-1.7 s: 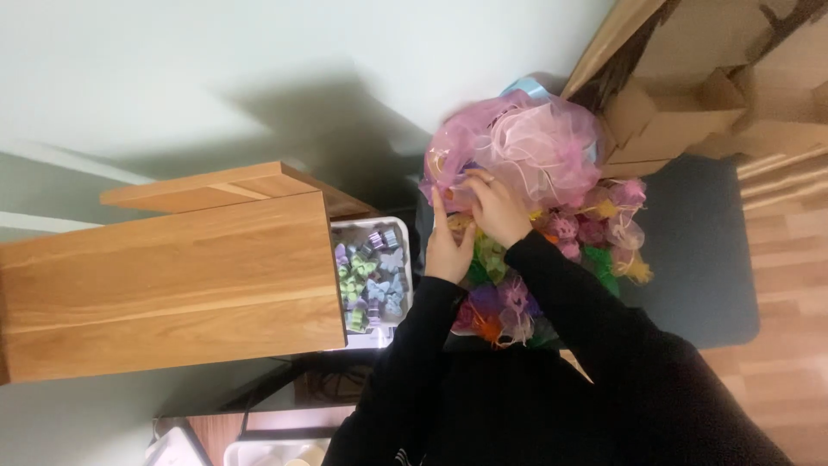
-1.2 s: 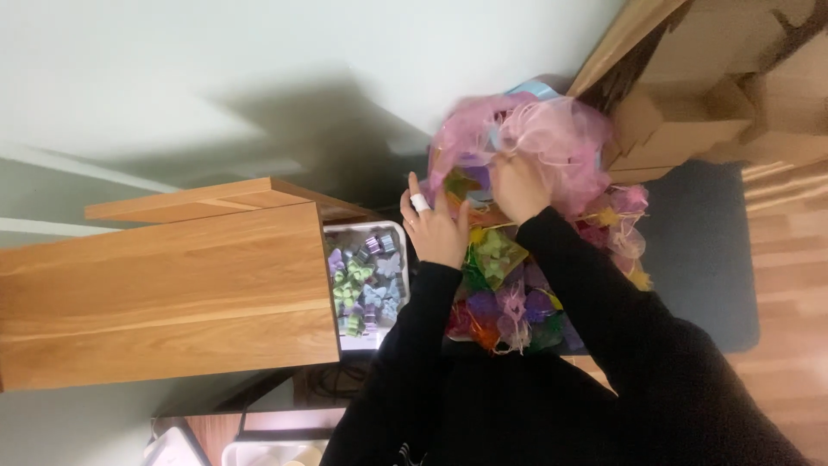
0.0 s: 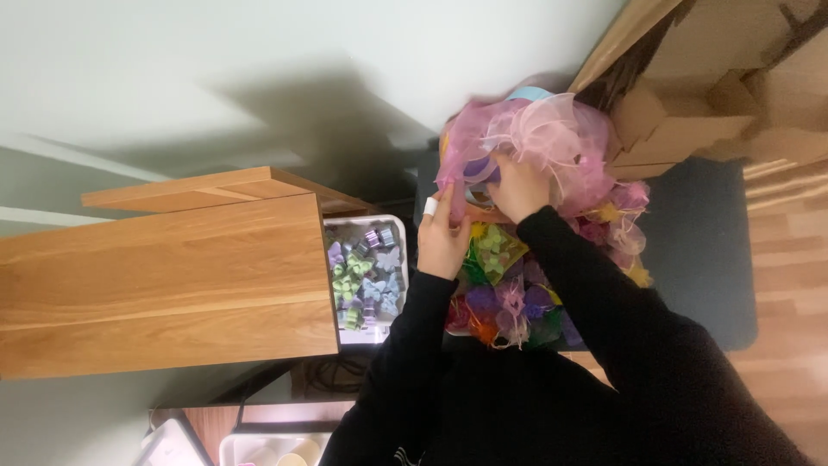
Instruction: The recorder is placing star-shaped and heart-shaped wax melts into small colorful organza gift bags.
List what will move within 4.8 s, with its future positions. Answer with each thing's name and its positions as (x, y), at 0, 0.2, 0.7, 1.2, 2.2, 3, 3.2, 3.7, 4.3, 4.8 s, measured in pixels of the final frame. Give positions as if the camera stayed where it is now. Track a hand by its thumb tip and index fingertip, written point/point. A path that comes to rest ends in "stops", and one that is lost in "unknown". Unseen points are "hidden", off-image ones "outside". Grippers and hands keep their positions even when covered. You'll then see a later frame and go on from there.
pink plastic bag: (466, 137) (465, 138) (465, 142) (461, 145) (468, 161) stops
bundle of sheer pink ribbon: (546, 133) (545, 135) (545, 137) (541, 141) (533, 158) stops
purple organza bag: (480, 170) (481, 172) (479, 183) (504, 195) (463, 302) (421, 336) (418, 337) (417, 316) (379, 343) (333, 356)
left hand: (465, 218)/(452, 184) (465, 218)/(449, 185) (469, 226)/(451, 190) (464, 230)/(446, 194) (452, 315)/(450, 311) (415, 345)/(405, 334) (414, 338)/(402, 334) (423, 341)/(408, 336) (405, 355)/(364, 311) (358, 353)/(307, 330)
right hand: (486, 183)/(485, 166) (505, 184)/(505, 171) (492, 180)/(494, 162) (515, 189)/(514, 180) (496, 296)/(500, 274) (435, 333)/(426, 315) (434, 340)/(429, 326) (436, 337)/(430, 315) (390, 349)/(382, 335) (350, 336)/(332, 324)

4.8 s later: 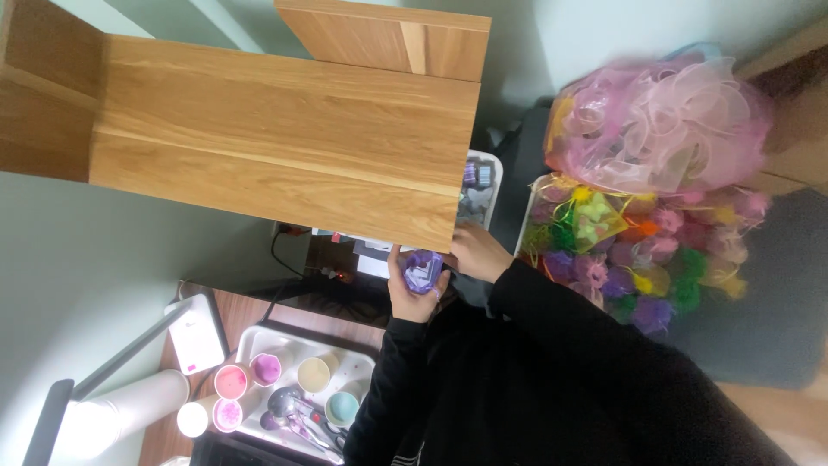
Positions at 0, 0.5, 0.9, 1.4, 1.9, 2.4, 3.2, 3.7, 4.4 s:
purple organza bag: (420, 271) (409, 269) (417, 268) (494, 256) (559, 256) (592, 262) (600, 241) (604, 240) (574, 253)
green wax melt: hidden hidden hidden (542, 229) (594, 257) (604, 265) (600, 241) (600, 246) (571, 264)
left hand: (447, 274)/(399, 239) (434, 269)/(386, 237) (442, 268)/(394, 233) (515, 267)/(479, 215) (569, 273)/(557, 205) (592, 272)/(605, 214) (621, 269)/(591, 190) (591, 225)/(582, 195) (569, 289)/(567, 236)
right hand: (439, 256)/(426, 239) (429, 251)/(415, 229) (452, 251)/(445, 230) (557, 237)/(553, 224) (614, 272)/(608, 259) (611, 276)/(608, 262) (616, 247)/(610, 228) (634, 242)/(624, 233) (609, 253)/(602, 249)

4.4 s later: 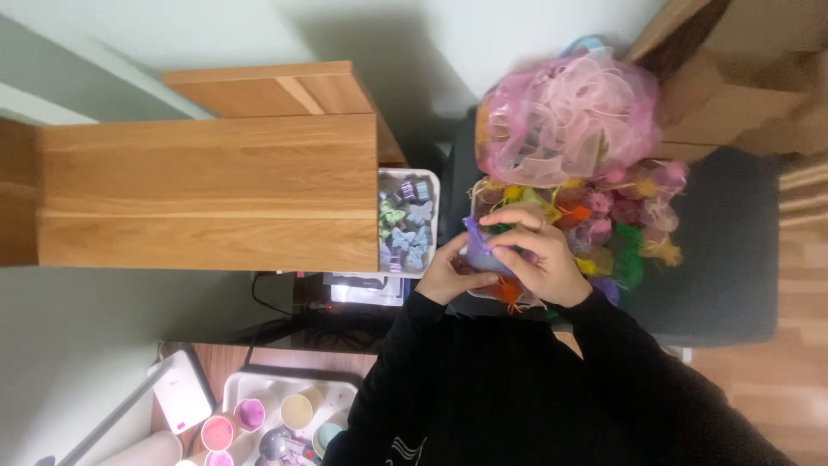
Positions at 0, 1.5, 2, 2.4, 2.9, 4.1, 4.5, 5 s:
purple organza bag: (483, 249) (420, 281) (389, 292) (386, 292) (410, 281) (516, 249) (525, 254) (526, 238)
green wax melt: (481, 259) (411, 287) (379, 297) (375, 298) (401, 285) (498, 254) (505, 259) (499, 247)
purple wax melt: hidden hidden hidden hidden (421, 227) (545, 226) (540, 245) (530, 235)
left hand: (493, 281)/(486, 232) (426, 304)/(424, 280) (395, 314)/(392, 290) (393, 314)/(391, 291) (410, 304)/(413, 275) (504, 275)/(511, 244) (515, 278)/(520, 247) (511, 255)/(515, 242)
right hand: (497, 246)/(492, 242) (419, 225)/(417, 217) (392, 261)/(376, 244) (392, 253)/(378, 245) (432, 233)/(429, 220) (551, 229)/(565, 218) (538, 245)/(543, 235) (554, 241)/(543, 224)

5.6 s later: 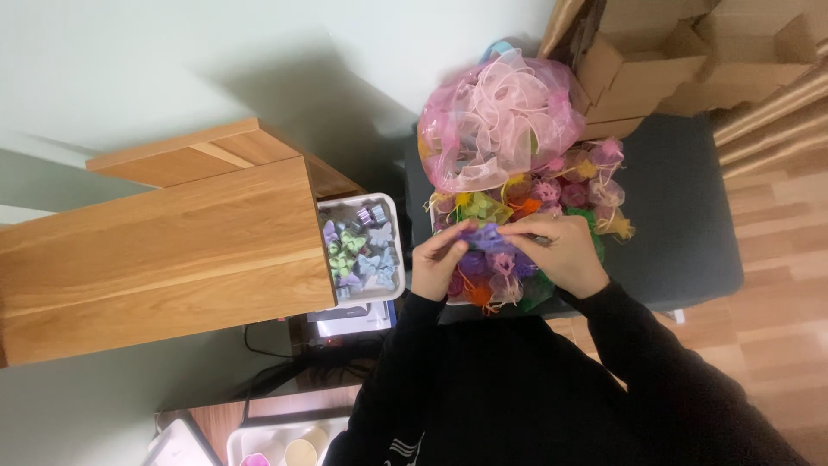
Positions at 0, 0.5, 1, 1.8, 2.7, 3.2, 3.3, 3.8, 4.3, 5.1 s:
pink plastic bag: (450, 129) (450, 129) (450, 129) (450, 129) (450, 129) (450, 129) (447, 115) (434, 128) (443, 123) (438, 107)
bundle of sheer pink ribbon: (508, 113) (508, 113) (508, 113) (508, 113) (508, 113) (510, 88) (509, 88) (505, 112) (511, 104) (508, 99)
purple organza bag: (486, 241) (489, 244) (482, 231) (493, 247) (508, 215) stops
left hand: (467, 248)/(467, 222) (465, 241)/(466, 231) (427, 227)/(427, 223) (480, 228)/(482, 222) (469, 218)/(465, 208) (473, 169)/(478, 154) (470, 174)/(477, 153) (442, 177)/(425, 143) (424, 165)/(419, 147) (431, 144)/(420, 114)
right hand: (510, 240)/(503, 228) (520, 241)/(511, 227) (548, 237)/(539, 222) (481, 263)/(484, 243) (506, 233)/(498, 210) (493, 159)/(490, 153) (482, 142)/(477, 137) (469, 167)/(476, 170) (444, 145)/(445, 141) (453, 157)/(444, 140)

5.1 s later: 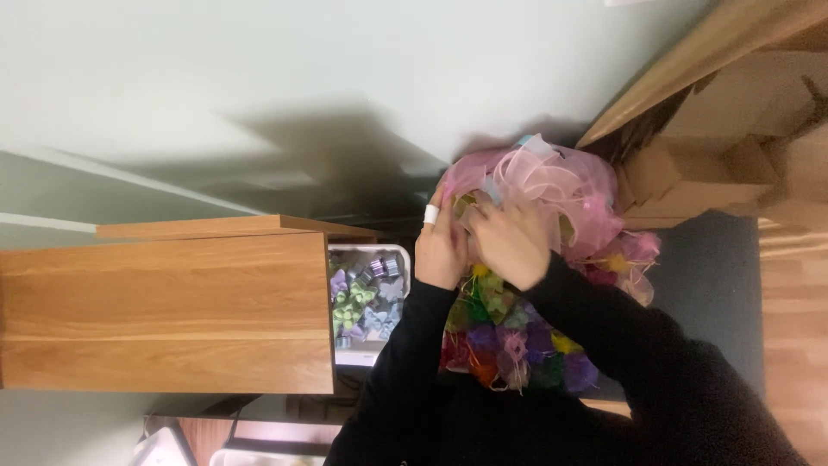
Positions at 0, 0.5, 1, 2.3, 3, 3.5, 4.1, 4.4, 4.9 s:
pink plastic bag: (468, 175) (472, 172) (471, 173) (473, 180) (473, 204) stops
bundle of sheer pink ribbon: (543, 185) (558, 190) (553, 191) (548, 210) (538, 218) stops
red organza bag: hidden (490, 190) (490, 190) (552, 213) (527, 293) (511, 360) (499, 381) (482, 372) (454, 386)
left hand: (456, 226)/(449, 195) (457, 238)/(452, 199) (457, 237)/(453, 197) (471, 250)/(457, 210) (499, 312)/(477, 270) (486, 347)/(490, 326) (511, 392)/(505, 341) (460, 337)/(472, 334) (440, 340)/(444, 333)
right hand: (477, 238)/(470, 219) (493, 218)/(512, 220) (491, 248)/(498, 238) (543, 233)/(544, 217) (555, 276)/(541, 266) (538, 338)/(530, 319) (515, 337)/(525, 342) (519, 341)/(520, 341) (497, 364)/(498, 354)

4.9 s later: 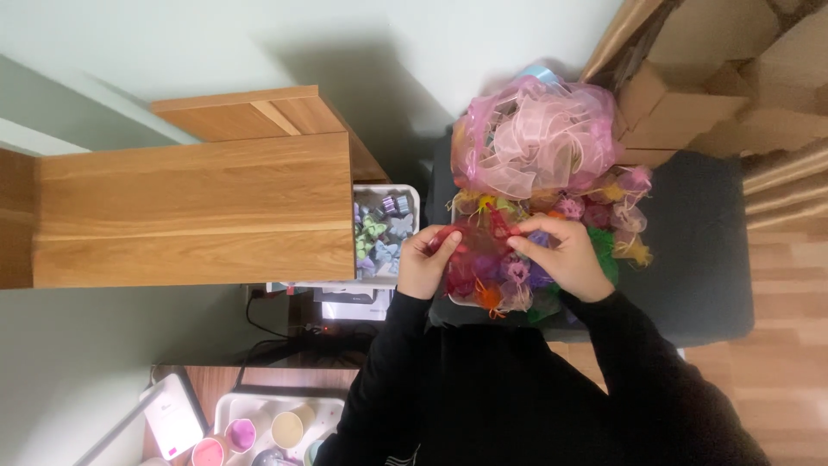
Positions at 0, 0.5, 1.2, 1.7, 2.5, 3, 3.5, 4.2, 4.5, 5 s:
red organza bag: (476, 246) (446, 259) (382, 281) (371, 288) (342, 288) (366, 280) (404, 256) (409, 252) (389, 253) (387, 254)
green wax melt: hidden hidden hidden hidden hidden (385, 220) (411, 248) (411, 255) (390, 256) (387, 258)
left hand: (458, 236)/(461, 233) (437, 255)/(433, 246) (365, 283)/(348, 276) (394, 290)/(364, 265) (371, 284)/(321, 266) (389, 279)/(347, 257) (431, 269)/(389, 224) (435, 255)/(400, 220) (412, 251)/(384, 238) (409, 249)/(391, 245)
right hand: (513, 243)/(513, 235) (475, 255)/(463, 232) (412, 280)/(403, 268) (375, 296)/(370, 282) (368, 234)/(366, 210) (386, 227)/(383, 212) (419, 252)/(416, 233) (415, 232)/(415, 227) (394, 212)/(388, 191) (392, 206)/(389, 184)

